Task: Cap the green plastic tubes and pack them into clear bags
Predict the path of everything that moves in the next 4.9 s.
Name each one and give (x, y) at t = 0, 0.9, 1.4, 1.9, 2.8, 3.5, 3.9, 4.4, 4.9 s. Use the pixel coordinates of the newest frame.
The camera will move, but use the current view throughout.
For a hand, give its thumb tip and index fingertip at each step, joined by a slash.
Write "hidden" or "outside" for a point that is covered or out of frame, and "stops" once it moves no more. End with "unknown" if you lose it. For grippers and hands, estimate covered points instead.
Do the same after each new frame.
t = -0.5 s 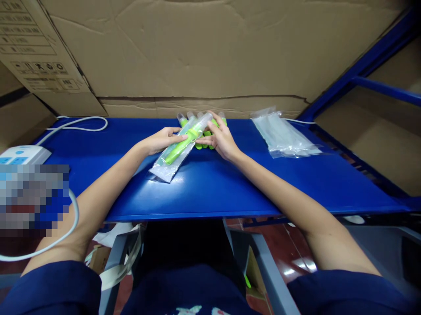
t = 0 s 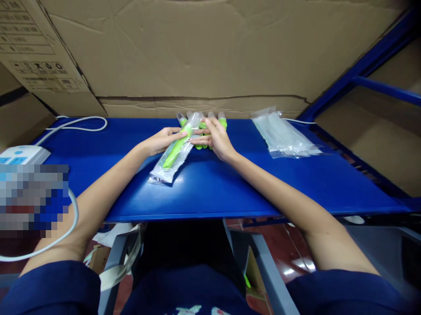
green capped tube: (181, 143) (176, 150) (176, 153) (173, 158) stops
clear plastic bag: (176, 151) (175, 153) (176, 152) (173, 161) stops
left hand: (193, 134)/(192, 135) (190, 135)/(189, 134) (188, 137)/(182, 126) (184, 119)/(183, 128) (179, 112)/(178, 128) (182, 118)/(176, 134) (182, 120)/(177, 130) (180, 115)/(180, 131) (182, 114)/(182, 129)
right hand: (199, 117)/(198, 120) (192, 125)/(189, 123) (185, 105)/(194, 113) (177, 124)/(182, 128) (177, 132)/(181, 128) (180, 130)/(187, 130) (179, 121)/(188, 126) (177, 120)/(182, 134) (179, 117)/(186, 133)

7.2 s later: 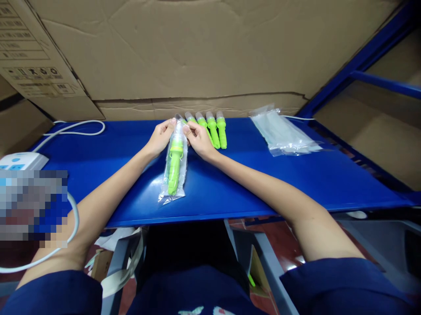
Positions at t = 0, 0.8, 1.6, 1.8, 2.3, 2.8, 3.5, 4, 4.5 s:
green capped tube: (175, 160) (178, 144) (154, 136) stops
clear plastic bag: (174, 163) (178, 144) (155, 137) (156, 138) stops
clear plastic bag: hidden hidden hidden hidden (281, 129) (258, 117) (201, 120) (210, 112) (195, 109)
left hand: (180, 114)/(175, 132) (187, 128)/(180, 134) (158, 125)/(148, 125) (157, 125)/(149, 127) (146, 116)/(144, 123) (170, 117)/(168, 119) (204, 142)/(198, 130) (193, 146)/(187, 128) (166, 118)/(153, 109)
right hand: (175, 122)/(187, 136) (192, 109)/(193, 124) (236, 85)/(233, 98) (266, 106)/(262, 105) (263, 129)/(274, 127) (255, 116)/(261, 117) (189, 114)/(197, 114) (217, 86)/(218, 103) (222, 86)/(221, 107)

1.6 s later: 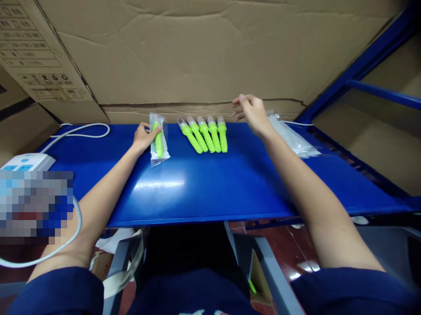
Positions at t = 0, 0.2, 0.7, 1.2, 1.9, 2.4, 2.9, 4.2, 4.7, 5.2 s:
clear plastic bag: hidden hidden (280, 134) (258, 122) (202, 125) (211, 117) (197, 114) (142, 134) (141, 141) (150, 143)
green capped tube: (190, 136) (190, 136) (190, 136) (190, 136) (190, 136) (190, 136) (190, 136) (190, 136) (191, 140) (207, 130)
left hand: (161, 128)/(151, 128) (159, 129)/(152, 131) (149, 120)/(147, 127) (172, 121)/(171, 123) (206, 146)/(199, 134) (195, 150)/(189, 132) (169, 122)/(157, 113) (163, 134)/(161, 119) (167, 137)/(161, 123) (177, 140)/(170, 128)
right hand: (236, 92)/(233, 104) (265, 112)/(261, 111) (263, 134)/(274, 132) (254, 122)/(260, 122) (191, 119)/(199, 119) (218, 93)/(219, 109) (223, 93)/(222, 113) (190, 124)/(190, 121) (177, 138)/(182, 134) (198, 106)/(206, 119)

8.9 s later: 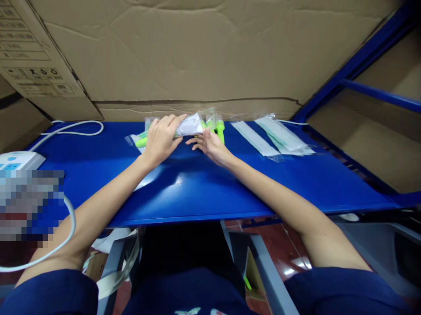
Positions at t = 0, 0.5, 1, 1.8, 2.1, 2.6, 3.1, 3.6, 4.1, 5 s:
clear plastic bag: (172, 130) (188, 127) (199, 151) (194, 161) (195, 163) (199, 166) (200, 165) (199, 163) (194, 166) (194, 165)
green capped tube: (168, 132) (186, 130) (200, 150) (194, 156) (195, 158) (199, 160) (199, 160) (198, 158) (195, 161) (194, 160)
left hand: (178, 135)/(185, 115) (192, 138)/(185, 114) (186, 131)/(187, 135) (187, 128)/(189, 123) (190, 128)/(190, 126) (189, 123)/(183, 126) (191, 128)/(192, 137) (195, 122)/(192, 131) (194, 120)/(191, 134) (198, 118)/(186, 136)
right hand: (192, 126)/(188, 131) (197, 116)/(200, 128) (198, 117)/(206, 131) (189, 124)/(192, 126) (194, 128)/(193, 125) (194, 126)/(197, 131) (194, 126)/(200, 133) (193, 122)/(199, 129) (190, 129)/(195, 137) (191, 123)/(197, 137)

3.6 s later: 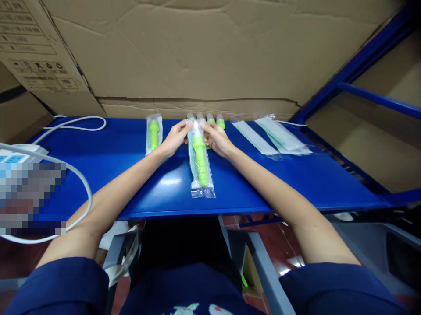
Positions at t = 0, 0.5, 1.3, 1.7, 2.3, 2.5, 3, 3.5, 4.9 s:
clear plastic bag: (200, 159) (196, 162) (196, 158) (194, 154) (187, 153) (187, 158) (177, 154) (169, 143) (169, 133)
green capped tube: (200, 155) (196, 158) (196, 155) (195, 152) (191, 153) (191, 157) (181, 152) (172, 141) (169, 131)
left hand: (197, 119)/(194, 128) (197, 117)/(193, 132) (200, 115)/(188, 133) (198, 116)/(185, 133) (195, 119)/(187, 132) (195, 121)/(187, 135) (182, 121)/(177, 131) (155, 105)/(164, 121) (160, 104)/(168, 123)
right hand: (195, 119)/(201, 126) (192, 126)/(197, 134) (193, 120)/(199, 134) (197, 121)/(199, 135) (201, 120)/(200, 135) (199, 123)/(201, 138) (184, 120)/(190, 129) (179, 118)/(180, 121) (244, 119)/(239, 115)

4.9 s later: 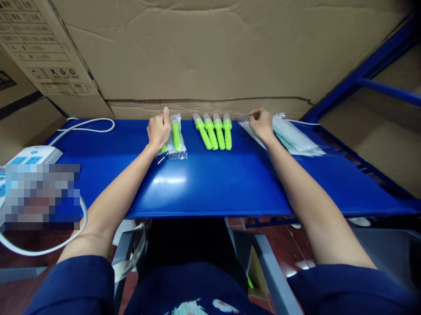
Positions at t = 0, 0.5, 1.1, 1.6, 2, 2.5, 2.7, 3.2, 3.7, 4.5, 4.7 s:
clear plastic bag: (259, 136) (261, 138) (260, 137) (216, 143) (203, 143) (193, 125) (186, 116) (175, 120) (159, 118) (146, 113) (145, 113)
green capped tube: (203, 131) (203, 131) (203, 131) (203, 131) (203, 131) (203, 131) (203, 131) (201, 132) (200, 133) (196, 150) (195, 153)
left hand: (167, 105)/(174, 123) (169, 107)/(177, 119) (172, 106)/(179, 117) (209, 121)/(206, 133) (212, 124)/(205, 129) (205, 124)/(202, 130) (210, 137)/(210, 120) (207, 134)/(205, 119) (199, 117)/(190, 109) (162, 93)/(170, 105) (165, 93)/(170, 104)
right hand: (252, 118)/(247, 114) (252, 131)/(262, 125) (253, 127)/(252, 127) (209, 124)/(213, 125) (208, 120)/(213, 126) (215, 121)/(220, 123) (213, 123)/(214, 124) (204, 125)/(204, 136) (200, 134)/(196, 138) (203, 144)/(191, 135) (202, 147)/(189, 139)

